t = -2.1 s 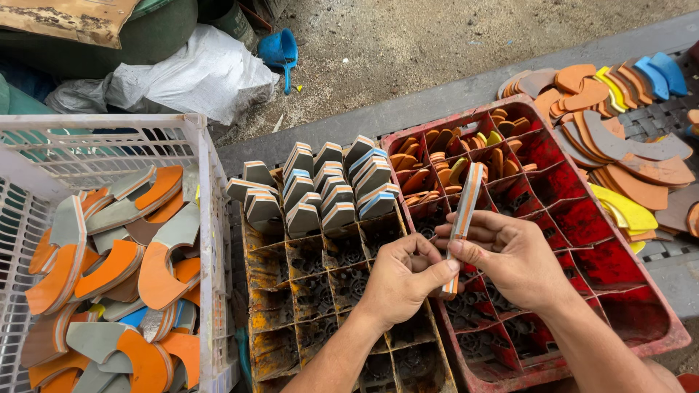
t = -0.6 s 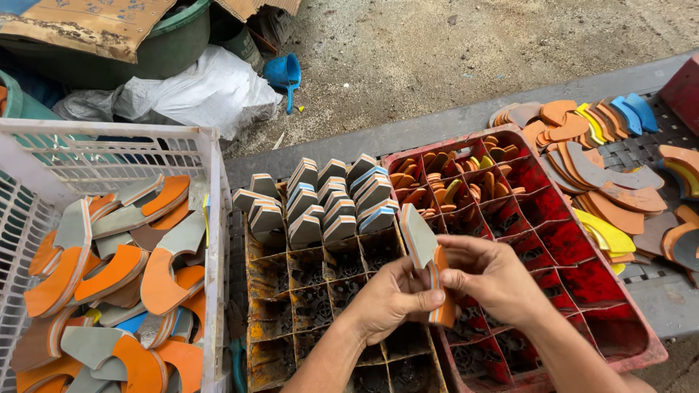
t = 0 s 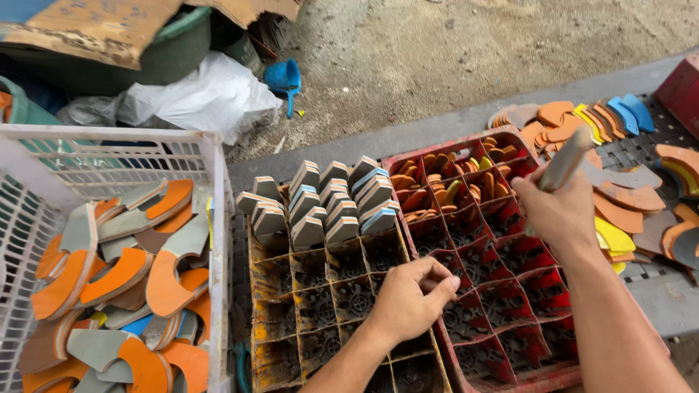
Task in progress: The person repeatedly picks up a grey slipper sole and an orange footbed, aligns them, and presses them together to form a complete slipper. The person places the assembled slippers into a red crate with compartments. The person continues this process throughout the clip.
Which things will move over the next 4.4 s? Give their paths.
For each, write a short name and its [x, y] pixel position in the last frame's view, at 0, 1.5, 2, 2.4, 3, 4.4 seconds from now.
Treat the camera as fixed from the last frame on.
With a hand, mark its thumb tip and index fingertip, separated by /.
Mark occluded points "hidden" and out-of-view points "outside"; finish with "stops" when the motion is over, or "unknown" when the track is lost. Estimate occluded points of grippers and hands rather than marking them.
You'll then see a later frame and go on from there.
grey layered curved foam piece: [558, 175] [510, 159] [520, 246] [467, 226] [462, 226] [460, 221]
brownish-orange curved foam piece: hidden [486, 181] [473, 308] [436, 263] [431, 253] [444, 247]
left hand: [455, 281]/[449, 286] [453, 279]/[451, 286] [454, 276]/[463, 270] [436, 252]/[431, 246] [434, 254]/[428, 242] [446, 267]/[442, 234]
right hand: [516, 179]/[526, 184] [523, 165]/[527, 144] [468, 248]/[476, 240] [466, 236]/[472, 212] [454, 243]/[449, 224] [449, 235]/[446, 217]

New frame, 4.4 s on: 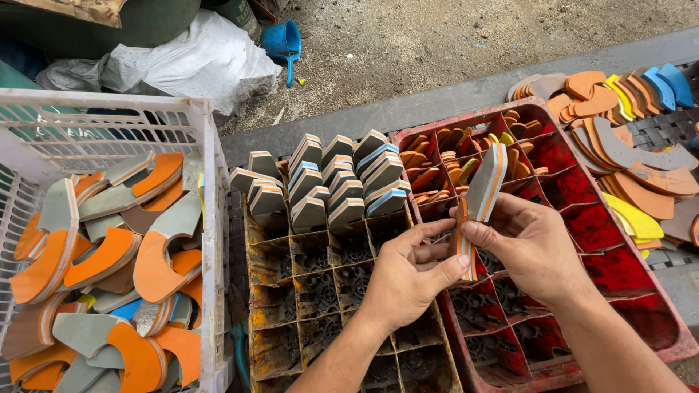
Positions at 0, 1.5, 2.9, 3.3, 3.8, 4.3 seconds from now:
grey layered curved foam piece: [479, 210] [490, 211] [495, 219] [481, 225] [488, 217] [497, 217]
brownish-orange curved foam piece: [460, 237] [462, 237] [464, 241] [459, 244] [464, 241] [470, 255]
left hand: [463, 260]/[457, 222] [468, 255]/[472, 249] [474, 262]/[469, 243] [468, 258]/[467, 246] [474, 264]/[472, 245] [463, 255]/[466, 252]
right hand: [466, 225]/[462, 204] [469, 231]/[468, 196] [468, 235]/[471, 204] [460, 238]/[462, 208] [467, 229]/[470, 201] [474, 242]/[462, 197]

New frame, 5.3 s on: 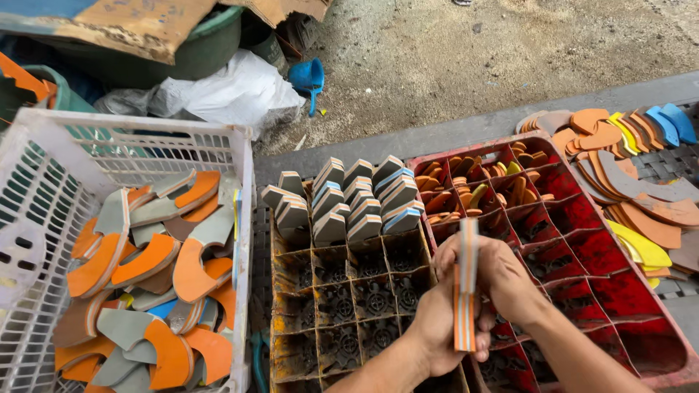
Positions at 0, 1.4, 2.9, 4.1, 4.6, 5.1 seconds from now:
grey layered curved foam piece: [466, 284] [477, 282] [477, 242] [479, 325] [105, 242] [187, 223]
brownish-orange curved foam piece: [457, 306] [464, 311] [465, 283] [469, 334] [146, 226] [158, 214]
left hand: [450, 266]/[481, 298] [430, 274]/[472, 258] [491, 307]/[490, 277] [476, 283]/[488, 316] [296, 213]/[327, 194] [471, 265]/[448, 283]
right hand: [501, 247]/[457, 268] [526, 236]/[458, 259] [474, 249]/[464, 215] [492, 300]/[489, 289] [570, 184]/[570, 193] [538, 185]/[539, 175]

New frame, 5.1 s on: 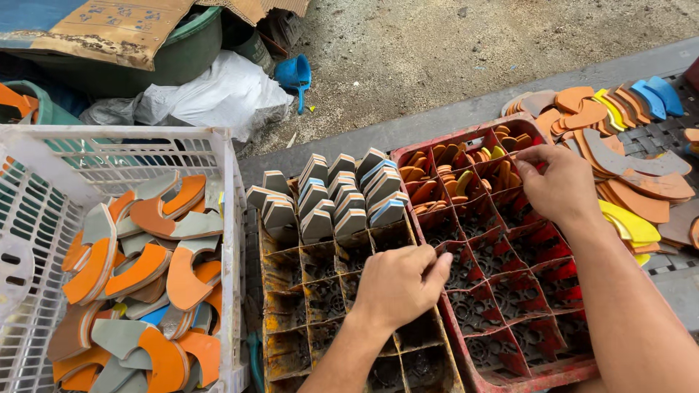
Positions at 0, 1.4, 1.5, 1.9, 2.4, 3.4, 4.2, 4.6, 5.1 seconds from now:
grey layered curved foam piece: [317, 227] [317, 227] [317, 227] [317, 227] [311, 228] [332, 270] [404, 270] [428, 235] [466, 217]
bright orange curved foam piece: hidden hidden hidden hidden hidden [501, 184] [401, 283] [413, 259] [447, 238]
left hand: [447, 254]/[427, 272] [286, 237]/[271, 234] [302, 242]/[281, 231] [321, 239]/[288, 228] [318, 229]/[301, 220] [287, 213]/[332, 210] [351, 220]/[397, 206] [377, 220]/[404, 227] [442, 255]/[440, 245]
right hand: [518, 168]/[519, 158] [506, 177]/[517, 165] [505, 176]/[516, 164] [504, 176]/[514, 165] [511, 173]/[509, 159] [514, 159]/[516, 146] [421, 256]/[408, 255] [431, 238]/[418, 232] [458, 239]/[454, 218]

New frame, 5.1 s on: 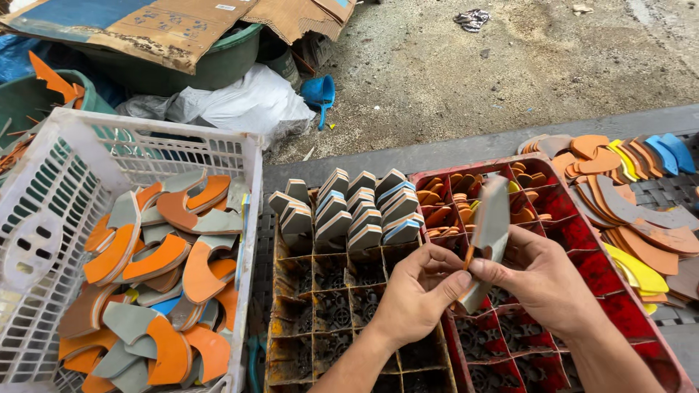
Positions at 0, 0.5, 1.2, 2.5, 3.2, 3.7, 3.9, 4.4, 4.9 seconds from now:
grey layered curved foam piece: [487, 242] [502, 236] [498, 236] [523, 243] [491, 257] [561, 273] [550, 258] [532, 232] [516, 229]
bright orange curved foam piece: [469, 260] [468, 248] [467, 250] [480, 272] [477, 285] [499, 289] [497, 282] [493, 263] [484, 255]
left hand: [466, 275]/[463, 266] [468, 266]/[458, 265] [469, 268]/[463, 261] [484, 286]/[472, 246] [475, 285]/[468, 282] [493, 306]/[484, 274] [494, 310]/[491, 284] [475, 293]/[488, 279] [460, 272]/[479, 282]
right hand: [479, 262]/[475, 242] [478, 258]/[476, 243] [474, 258]/[471, 244] [501, 257]/[488, 228] [502, 266]/[483, 251] [527, 291]/[490, 251] [527, 278]/[494, 239] [526, 244]/[494, 219] [512, 231]/[482, 226]

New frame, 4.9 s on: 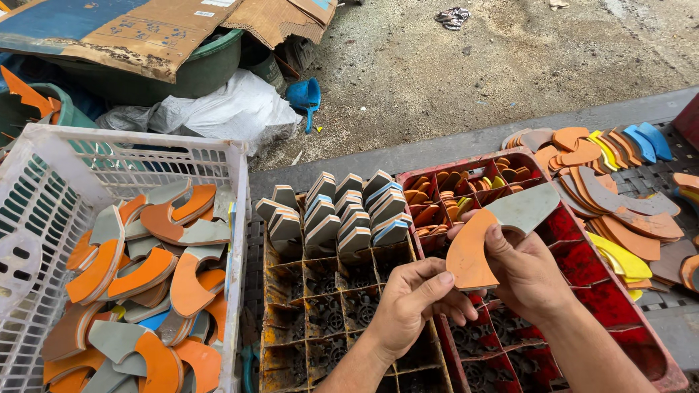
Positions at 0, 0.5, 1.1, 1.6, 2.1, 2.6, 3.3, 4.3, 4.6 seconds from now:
grey layered curved foam piece: [500, 224] [441, 265] [436, 287] [419, 258] [420, 258] [432, 260] [432, 261] [429, 257] [434, 267]
bright orange curved foam piece: [470, 251] [430, 294] [427, 324] [417, 287] [417, 283] [426, 289] [429, 289] [425, 284] hidden
orange curved foam piece: hidden hidden hidden hidden hidden hidden hidden [537, 255] [514, 258]
left hand: [446, 270]/[466, 279] [426, 254]/[459, 297] [406, 257]/[443, 319] [406, 255]/[433, 269] [420, 263]/[440, 263] [431, 267]/[453, 267] [433, 267]/[455, 267] [432, 263]/[456, 254] [442, 274]/[454, 250]
right hand: [496, 226]/[467, 223] [444, 276]/[431, 263] [436, 292]/[421, 274] [504, 211]/[506, 203] [531, 190]/[532, 181] [505, 210]/[519, 207] [503, 209]/[524, 209] [542, 217]/[511, 205] [512, 234]/[476, 214]

